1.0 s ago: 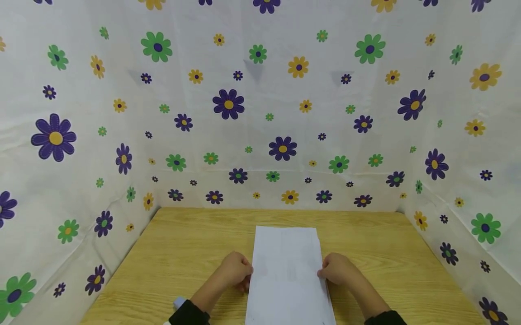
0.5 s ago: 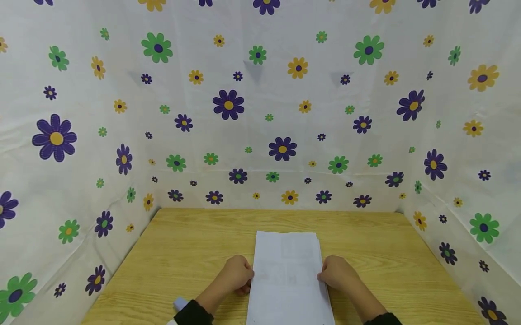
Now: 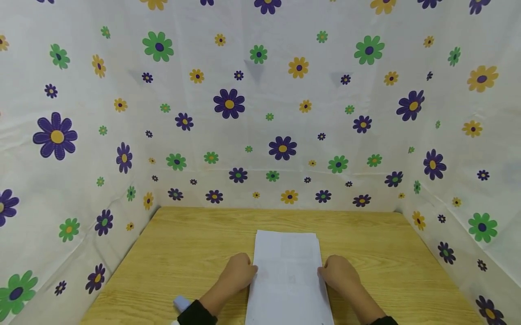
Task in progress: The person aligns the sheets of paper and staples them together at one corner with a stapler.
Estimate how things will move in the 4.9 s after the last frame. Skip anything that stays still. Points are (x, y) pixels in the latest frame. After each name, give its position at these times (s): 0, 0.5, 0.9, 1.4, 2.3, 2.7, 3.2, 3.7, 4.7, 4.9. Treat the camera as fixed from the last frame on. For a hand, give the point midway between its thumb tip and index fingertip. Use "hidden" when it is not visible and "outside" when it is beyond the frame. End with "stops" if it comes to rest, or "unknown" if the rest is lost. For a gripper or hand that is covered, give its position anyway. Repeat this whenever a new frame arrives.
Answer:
stack of white paper sheets: (288, 275) (289, 275) (289, 273) (286, 268) (286, 217) (286, 218) (283, 230) (286, 225) (286, 228) (284, 230)
left hand: (245, 263) (248, 260) (250, 262) (249, 253) (242, 209) (241, 210) (243, 223) (245, 221) (244, 233) (243, 244)
right hand: (311, 266) (312, 265) (309, 266) (308, 255) (309, 207) (307, 209) (301, 225) (303, 222) (302, 235) (301, 243)

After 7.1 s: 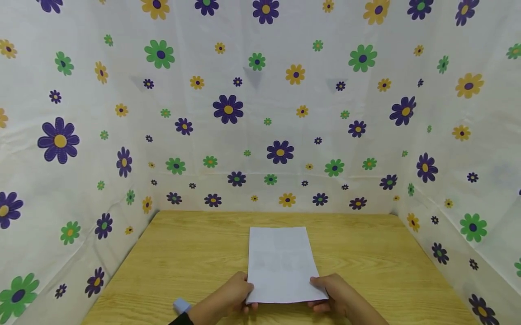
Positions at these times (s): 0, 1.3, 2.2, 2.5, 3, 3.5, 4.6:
small light blue stapler: (182, 307) (182, 307) (188, 310) (187, 314) (208, 294) (213, 292) (241, 284)
left hand: (247, 279) (242, 292) (189, 294) (191, 293) (207, 276) (210, 267) (236, 277)

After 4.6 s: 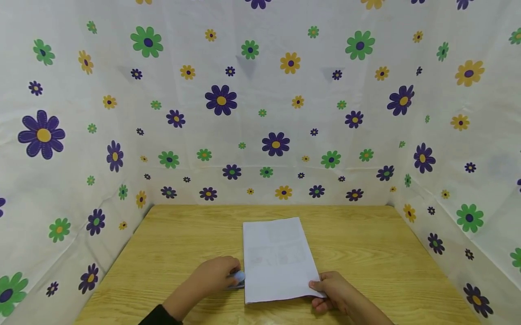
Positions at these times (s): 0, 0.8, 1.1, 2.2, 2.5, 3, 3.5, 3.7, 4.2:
small light blue stapler: (236, 279) (239, 274) (239, 274) (244, 282) (245, 287) (246, 293) stops
left hand: (232, 271) (235, 267) (237, 267) (242, 275) (243, 279) (246, 288) (245, 287) (246, 289) (245, 291)
right hand: (297, 278) (298, 278) (297, 278) (297, 278) (298, 278) (297, 277) (297, 277) (297, 277) (301, 265)

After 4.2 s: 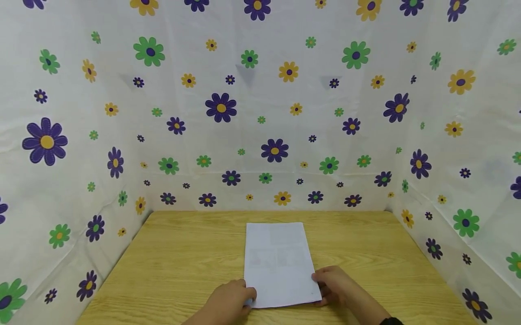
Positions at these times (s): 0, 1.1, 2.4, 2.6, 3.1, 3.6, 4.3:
left hand: (245, 297) (248, 293) (246, 296) (246, 295) (247, 293) (250, 285) (253, 263)
right hand: (300, 271) (302, 276) (301, 266) (300, 266) (300, 264) (300, 265) (299, 260)

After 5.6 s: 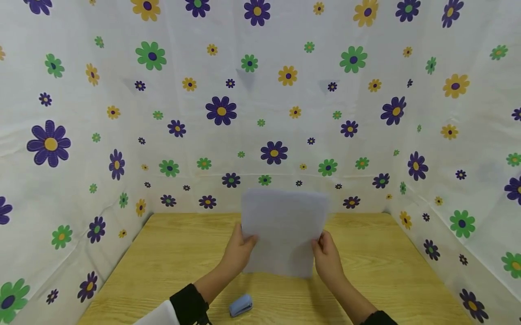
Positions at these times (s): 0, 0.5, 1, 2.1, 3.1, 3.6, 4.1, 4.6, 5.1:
stack of white paper sheets: (282, 234) (283, 240) (296, 260) (284, 270) (284, 269) (284, 269) (284, 269) (285, 269) hidden
small light blue stapler: (241, 305) (241, 305) (243, 307) (248, 293) (249, 303) (250, 306) hidden hidden hidden
left hand: (247, 225) (247, 237) (240, 293) (244, 286) (244, 300) (246, 299) (276, 289) (276, 299) unknown
right hand: (302, 230) (302, 240) (312, 253) (301, 264) stops

